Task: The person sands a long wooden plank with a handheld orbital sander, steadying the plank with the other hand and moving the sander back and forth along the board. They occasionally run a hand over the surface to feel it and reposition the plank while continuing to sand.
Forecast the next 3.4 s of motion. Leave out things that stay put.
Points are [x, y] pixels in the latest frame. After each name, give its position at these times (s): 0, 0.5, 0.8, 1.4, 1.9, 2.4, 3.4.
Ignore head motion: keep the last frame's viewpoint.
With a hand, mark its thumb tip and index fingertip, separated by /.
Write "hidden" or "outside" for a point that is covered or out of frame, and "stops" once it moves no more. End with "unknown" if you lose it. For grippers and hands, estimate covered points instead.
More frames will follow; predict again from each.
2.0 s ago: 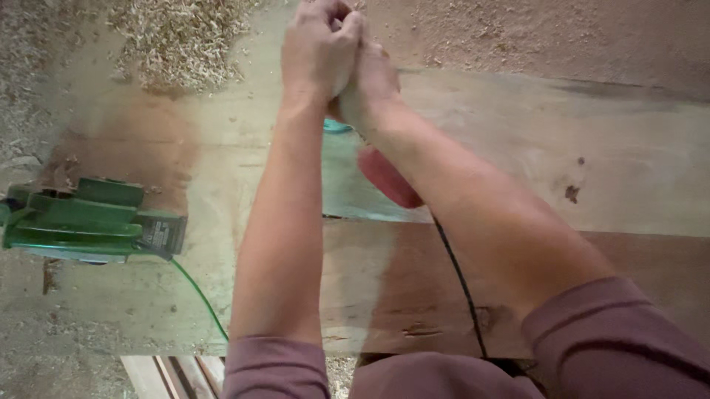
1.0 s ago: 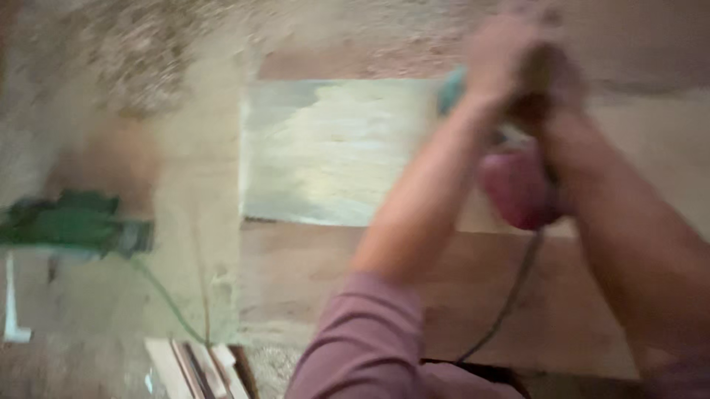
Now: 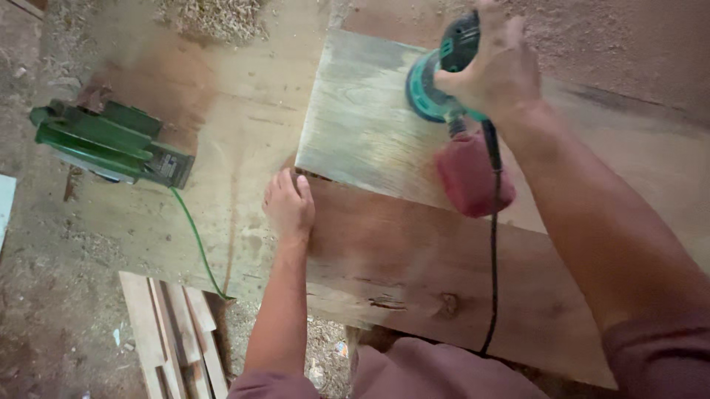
teal orbital sander with red dust bag: [453, 94] [521, 118] [485, 114] [515, 127] [525, 123] [615, 137] [558, 116]
left hand: [301, 178]/[290, 173] [306, 176]/[296, 173] [301, 175]/[293, 170] [299, 175]/[289, 171] [289, 171]/[281, 169] [284, 169]/[276, 167] [278, 165]/[265, 162]
right hand: [443, 76]/[483, 1] [515, 106]/[574, 32] [480, 104]/[531, 33] [500, 119]/[560, 48] [510, 112]/[574, 41] [609, 121]/[696, 64] [549, 95]/[618, 32]

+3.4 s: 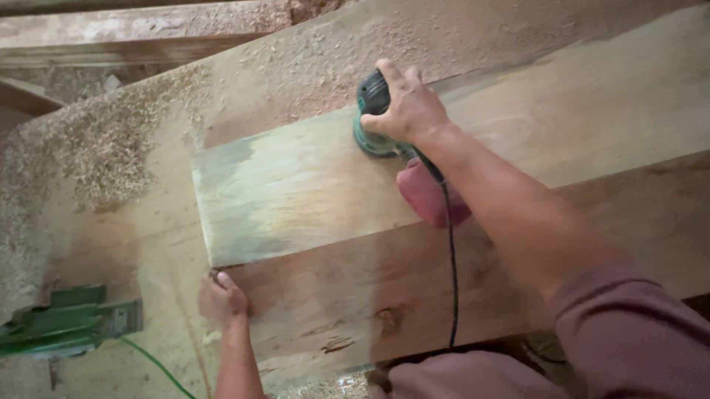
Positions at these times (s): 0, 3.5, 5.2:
teal orbital sander with red dust bag: [385, 133] outside outside
left hand: [224, 272]/[214, 275] [420, 136]/[392, 109] [421, 166]/[392, 140]
right hand: [365, 124]/[382, 60] outside outside

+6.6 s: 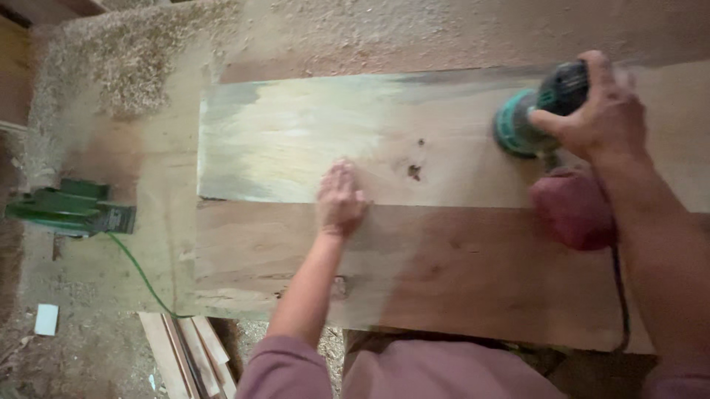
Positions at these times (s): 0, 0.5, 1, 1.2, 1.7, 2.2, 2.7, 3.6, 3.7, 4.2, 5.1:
teal orbital sander with red dust bag: [544, 127] [412, 134] [487, 137] [462, 136] [362, 152] [465, 151] [402, 158] [406, 149] [378, 152] [365, 158] [406, 160]
left hand: [356, 194]/[346, 164] [240, 229]/[213, 214] [241, 228]/[212, 213] [240, 227]/[212, 213] [243, 227]/[215, 213] [246, 229]/[219, 216] [245, 229]/[218, 216] [250, 232]/[222, 220] [250, 232]/[222, 219] [247, 229]/[220, 217] [243, 228]/[215, 216]
right hand: [539, 119]/[588, 63] [404, 131]/[423, 72] [481, 130]/[518, 67] [456, 134]/[486, 73] [354, 158]/[363, 99] [458, 151]/[485, 91] [395, 164]/[413, 107] [402, 156]/[416, 99] [373, 160]/[384, 102] [363, 167]/[372, 108] [400, 165]/[426, 110]

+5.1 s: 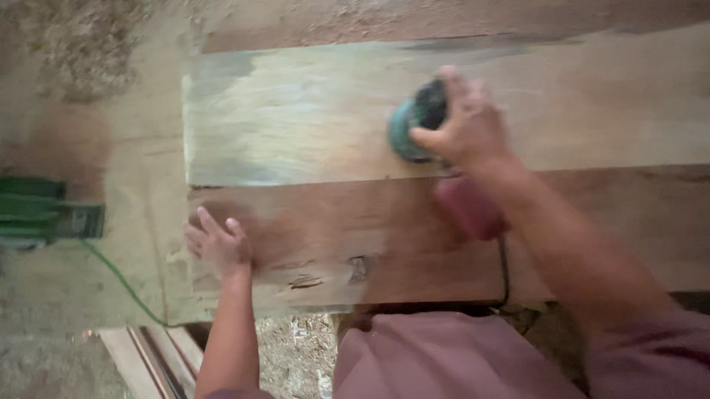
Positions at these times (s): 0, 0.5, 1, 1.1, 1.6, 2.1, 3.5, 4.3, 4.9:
teal orbital sander with red dust bag: [423, 129] [407, 131] [577, 115] [602, 115] outside outside [683, 160] outside outside
left hand: [231, 220]/[198, 209] [223, 219]/[191, 206] [214, 216]/[176, 203] [217, 213]/[178, 202] [306, 203]/[278, 182] [326, 188]/[298, 162] [350, 209]/[322, 181] [539, 199]/[539, 160] [618, 205]/[631, 163]
right hand: [417, 134]/[443, 74] [394, 145]/[418, 80] [568, 109]/[629, 59] [595, 109]/[662, 61] outside outside [678, 151]/outside outside outside

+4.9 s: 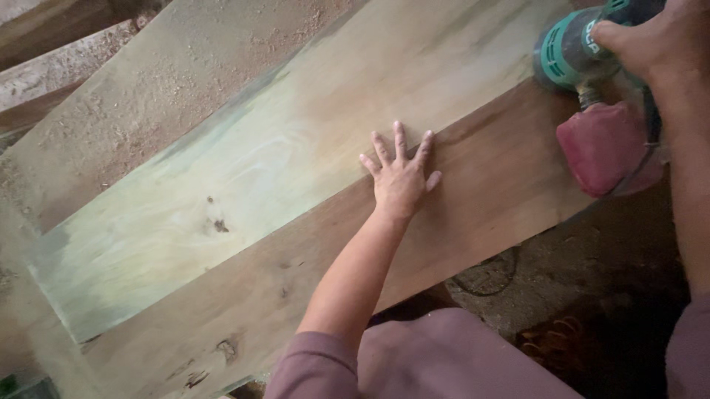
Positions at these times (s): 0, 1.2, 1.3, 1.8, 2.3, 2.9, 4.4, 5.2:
teal orbital sander with red dust bag: [588, 51] [398, 155] [397, 153] [459, 114] [336, 173] [213, 244] [390, 154] [209, 273]
left hand: [439, 176]/[428, 133] [339, 215]/[315, 188] [330, 220]/[304, 194] [292, 243]/[263, 224] [262, 259]/[232, 242] [191, 271]/[166, 254] unknown
right hand: [599, 36]/[644, 1] [392, 167]/[403, 100] [394, 164]/[404, 98] [460, 113]/[485, 62] [335, 175]/[338, 122] [221, 257]/[199, 207] [361, 154]/[360, 121] [206, 260]/[190, 237]

